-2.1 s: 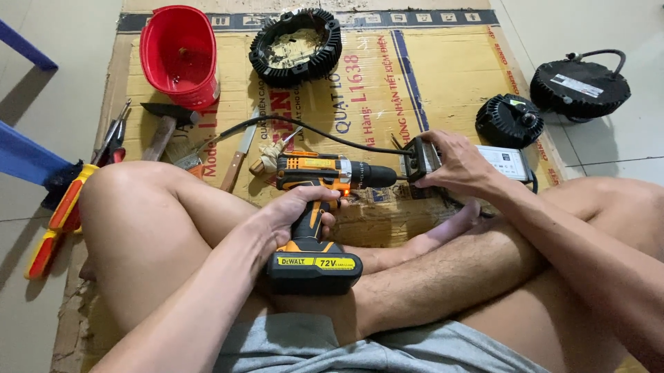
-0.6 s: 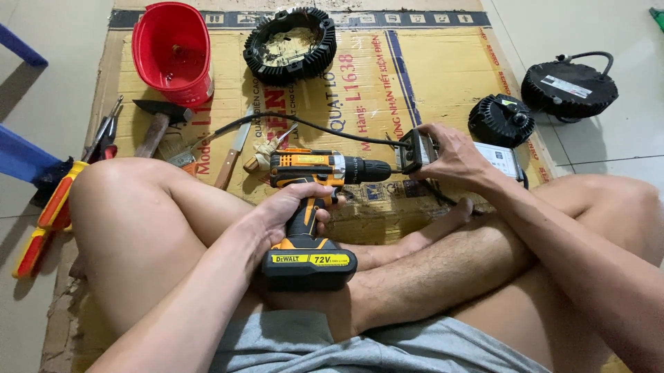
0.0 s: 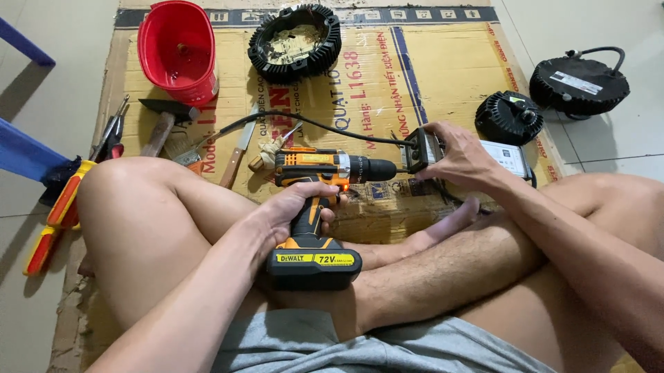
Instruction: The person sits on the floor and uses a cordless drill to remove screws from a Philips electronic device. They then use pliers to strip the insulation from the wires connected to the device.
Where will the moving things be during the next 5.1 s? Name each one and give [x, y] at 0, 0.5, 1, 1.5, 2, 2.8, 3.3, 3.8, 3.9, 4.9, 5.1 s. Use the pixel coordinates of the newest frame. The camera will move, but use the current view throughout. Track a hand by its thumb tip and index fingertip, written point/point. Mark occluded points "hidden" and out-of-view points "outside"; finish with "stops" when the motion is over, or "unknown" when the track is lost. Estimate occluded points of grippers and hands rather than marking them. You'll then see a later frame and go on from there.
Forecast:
orange and black cordless drill: [312, 205] [314, 206] [311, 207] [309, 206] [306, 205] [300, 210] [300, 213] [312, 201] [314, 203] [248, 142] [235, 130]
silver Philips LED driver with cables: [467, 157] [467, 159] [466, 158] [464, 157] [464, 162] [454, 170] [454, 170] [465, 164] [465, 166] [457, 163] [460, 161]
left hand: [340, 190]/[331, 191] [337, 193]/[335, 195] [337, 191]/[331, 193] [331, 190]/[325, 194] [326, 184]/[317, 188] [320, 189]/[312, 195] [314, 194]/[326, 199] [332, 182]/[328, 187] [333, 185]/[334, 191] [244, 121]/[252, 121] [226, 108]/[229, 116]
right hand: [410, 179]/[421, 131] [415, 180]/[419, 135] [415, 180]/[418, 132] [412, 178]/[417, 133] [392, 185]/[385, 156] [342, 141]/[348, 138] [287, 46]/[283, 34] [399, 159]/[406, 146] [398, 161]/[403, 150] [406, 161]/[405, 151] [407, 161]/[405, 152]

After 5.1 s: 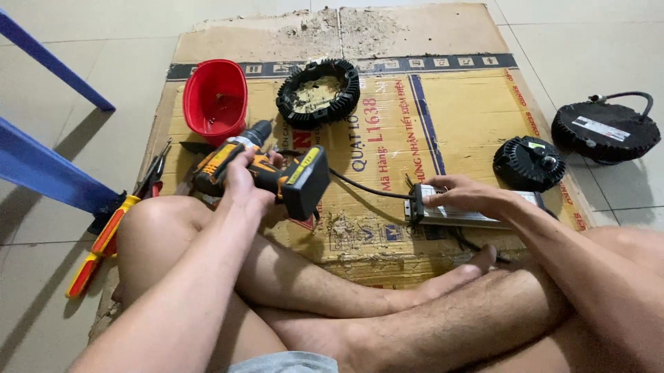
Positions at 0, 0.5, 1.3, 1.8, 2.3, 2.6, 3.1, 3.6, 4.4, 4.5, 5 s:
orange and black cordless drill: [259, 171] [246, 188] [260, 187] [261, 188] [262, 184] [261, 180] [243, 183] stops
small screwdriver with cloth-wrapped handle: [293, 186] [293, 186] [293, 186] [293, 186] [293, 186] [293, 186] [293, 186] [293, 186] [279, 154] [283, 156] [309, 163]
left hand: [253, 152]/[255, 158] [244, 171]/[241, 177] [271, 205]/[273, 205] [272, 214]/[264, 217] [271, 191]/[257, 199] [289, 181]/[261, 193] [261, 183]/[246, 192] [252, 185]/[239, 193] [286, 171]/[274, 161] [296, 168]/[272, 156] [286, 170]/[275, 168]

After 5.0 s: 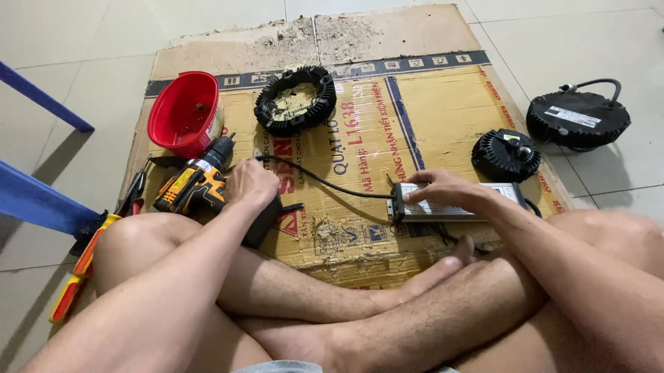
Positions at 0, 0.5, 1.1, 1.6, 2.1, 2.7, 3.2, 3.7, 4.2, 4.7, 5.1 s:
silver Philips LED driver with cables: [459, 202] [453, 200] [446, 211] [444, 207] [446, 208] [439, 202] [435, 204] [433, 212] [428, 220] [416, 230] [421, 222]
small screwdriver with cloth-wrapped handle: [284, 167] [311, 173] hidden hidden hidden [367, 215] [356, 220] [345, 225] stops
left hand: [267, 176]/[257, 175] [327, 179]/[313, 160] [389, 221]/[392, 220] [413, 224]/[399, 223] [369, 195]/[364, 196] [364, 236]/[360, 232] [371, 215]/[375, 222] [346, 224]/[349, 228] [362, 227]/[362, 213] [369, 237]/[366, 210] [350, 229]/[351, 219]
right hand: [402, 202]/[406, 189] [434, 222]/[420, 182] [417, 224]/[406, 189] [417, 195]/[408, 185] [405, 224]/[404, 182] [386, 213]/[395, 171] [398, 188]/[398, 190] [386, 220]/[397, 191] [374, 224]/[398, 191] [376, 222]/[400, 194] [374, 235]/[399, 198]

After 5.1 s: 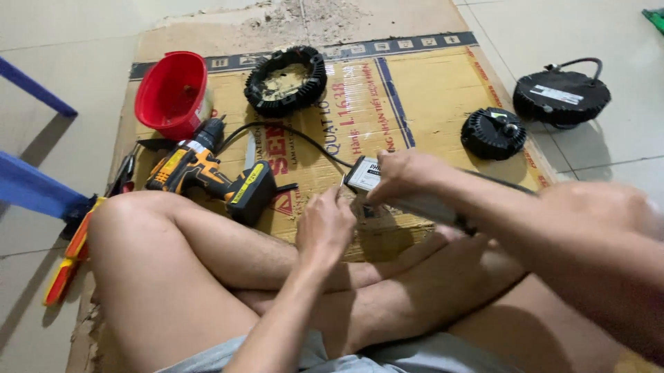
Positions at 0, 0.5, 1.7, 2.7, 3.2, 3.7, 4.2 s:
silver Philips LED driver with cables: [409, 196] [408, 187] [407, 173] [416, 207] [428, 178] [425, 188] [427, 203]
small screwdriver with cloth-wrapped handle: [338, 194] [319, 205] [316, 205] [311, 205] [307, 199] [321, 210] [289, 216]
left hand: [340, 201]/[341, 193] [327, 215]/[324, 203] [332, 219]/[332, 203] [323, 210]/[324, 198] [317, 212]/[316, 195] [327, 219]/[329, 211] [367, 189]/[369, 187]
right hand: [364, 208]/[388, 174] [383, 181]/[384, 161] [376, 176]/[390, 163] [376, 215]/[380, 193] [391, 177]/[409, 160] [387, 193]/[406, 169] [392, 219]/[401, 189]

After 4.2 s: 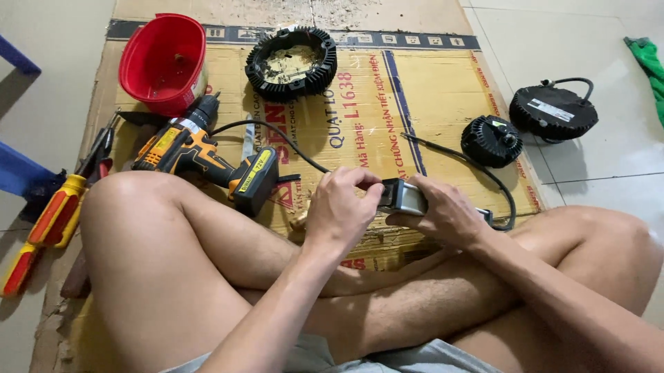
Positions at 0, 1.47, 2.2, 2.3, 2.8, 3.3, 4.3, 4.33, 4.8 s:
silver Philips LED driver with cables: [434, 207] [430, 209] [429, 210] [430, 207] [434, 196] [436, 195] [450, 210] [450, 210] [447, 216]
red-handled pliers: [100, 156] hidden [103, 154] [116, 130] [255, 91] [341, 174] [350, 204] [351, 204] [359, 217]
left hand: [378, 190]/[378, 187] [101, 146]/[106, 149] [116, 168]/[101, 180] [121, 159]/[115, 163] [258, 139]/[256, 113] [325, 212]/[354, 185] [315, 213]/[326, 205] [316, 214]/[326, 205] [340, 246]/[336, 239]
right hand: [394, 220]/[405, 191] [384, 212]/[400, 186] [382, 222]/[403, 198] [388, 217]/[402, 188] [397, 212]/[415, 192] [404, 213]/[420, 188] [403, 226]/[411, 197] [403, 227]/[411, 198] [408, 236]/[413, 204]

